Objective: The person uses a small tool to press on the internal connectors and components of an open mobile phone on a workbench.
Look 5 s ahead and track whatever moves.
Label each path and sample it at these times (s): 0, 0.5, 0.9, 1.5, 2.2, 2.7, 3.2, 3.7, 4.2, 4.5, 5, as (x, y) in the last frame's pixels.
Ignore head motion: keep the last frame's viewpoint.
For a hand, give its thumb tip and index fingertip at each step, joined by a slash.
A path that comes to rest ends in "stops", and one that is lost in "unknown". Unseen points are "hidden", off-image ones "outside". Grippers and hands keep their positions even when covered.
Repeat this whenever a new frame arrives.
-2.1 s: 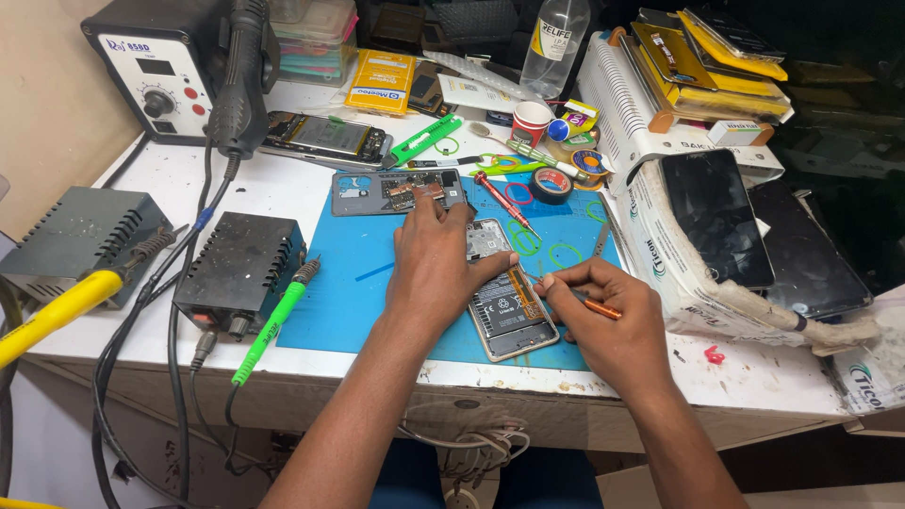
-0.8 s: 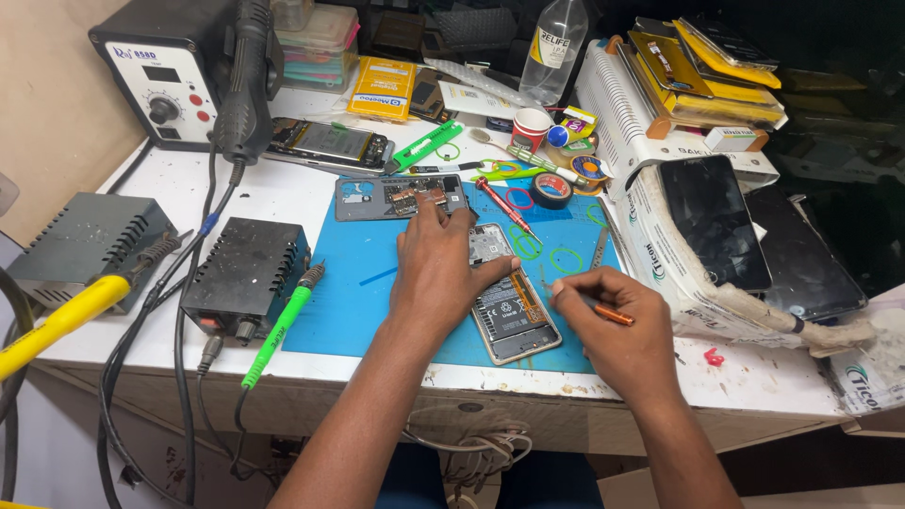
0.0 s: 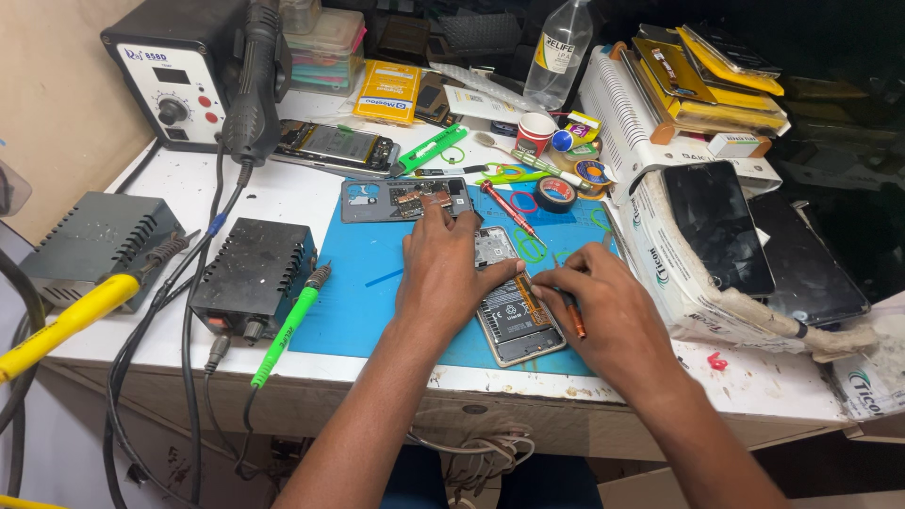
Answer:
small orange-handled precision tool: (571, 307) (601, 296) (599, 305) (595, 312) (593, 312) stops
right hand: (537, 294)/(540, 280) (570, 250)/(588, 251) (560, 286)/(564, 278) (558, 296)/(559, 296) (557, 293)/(558, 293) stops

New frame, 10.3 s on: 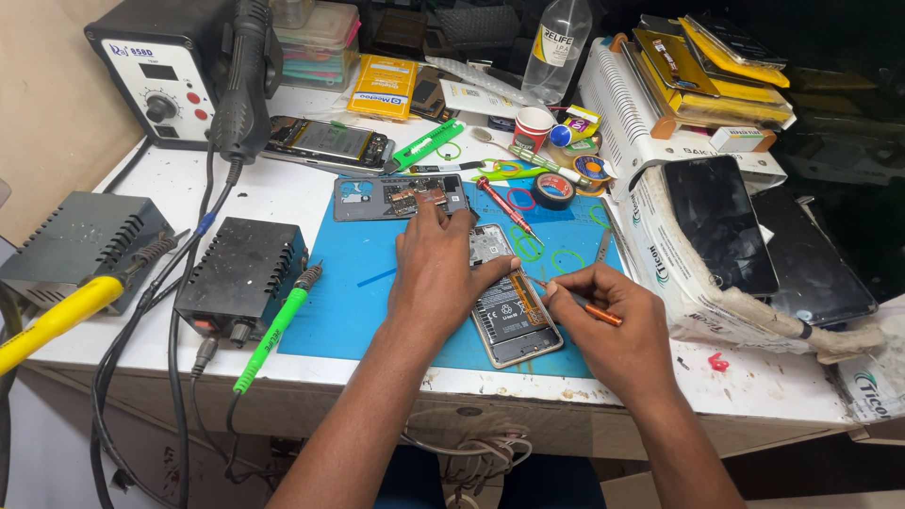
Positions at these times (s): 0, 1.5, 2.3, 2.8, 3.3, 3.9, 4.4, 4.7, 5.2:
small orange-handled precision tool: (590, 308) (587, 309) (584, 306) (585, 305) (598, 297) (562, 306) (583, 306) stops
right hand: (553, 293)/(556, 292) (549, 289)/(553, 290) (547, 286)/(548, 287) (549, 287)/(550, 289) (564, 273)/(557, 255) (537, 278)/(548, 265) (549, 289)/(555, 273) (547, 295)/(547, 293) (546, 291)/(548, 288)

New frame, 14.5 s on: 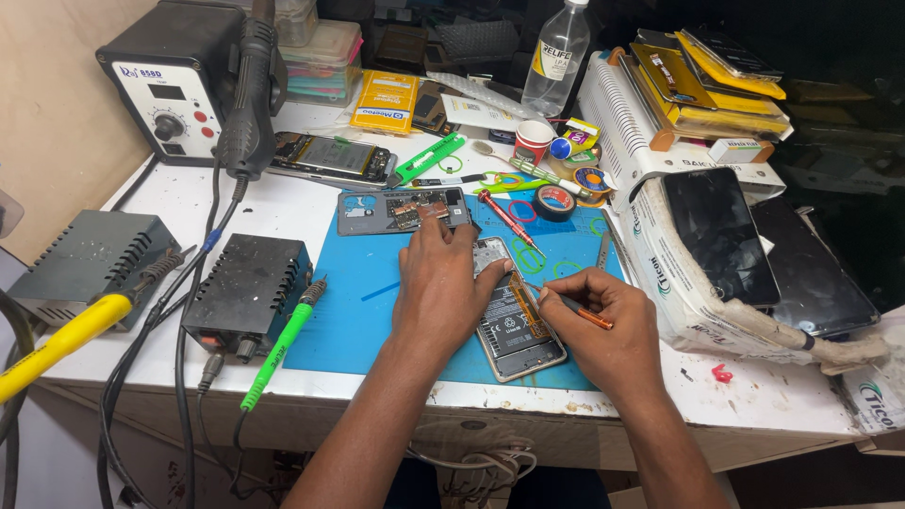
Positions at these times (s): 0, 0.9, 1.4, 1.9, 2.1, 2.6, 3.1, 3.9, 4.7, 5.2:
small orange-handled precision tool: (581, 311) (579, 314) (577, 313) (584, 304) (568, 302) (555, 303) (601, 293) (578, 310) stops
right hand: (544, 295)/(547, 295) (543, 296)/(548, 295) (540, 298)/(545, 293) (553, 282)/(550, 274) (535, 282)/(532, 272) (529, 284)/(545, 277) (563, 271)/(568, 238) (547, 293)/(554, 294) stops

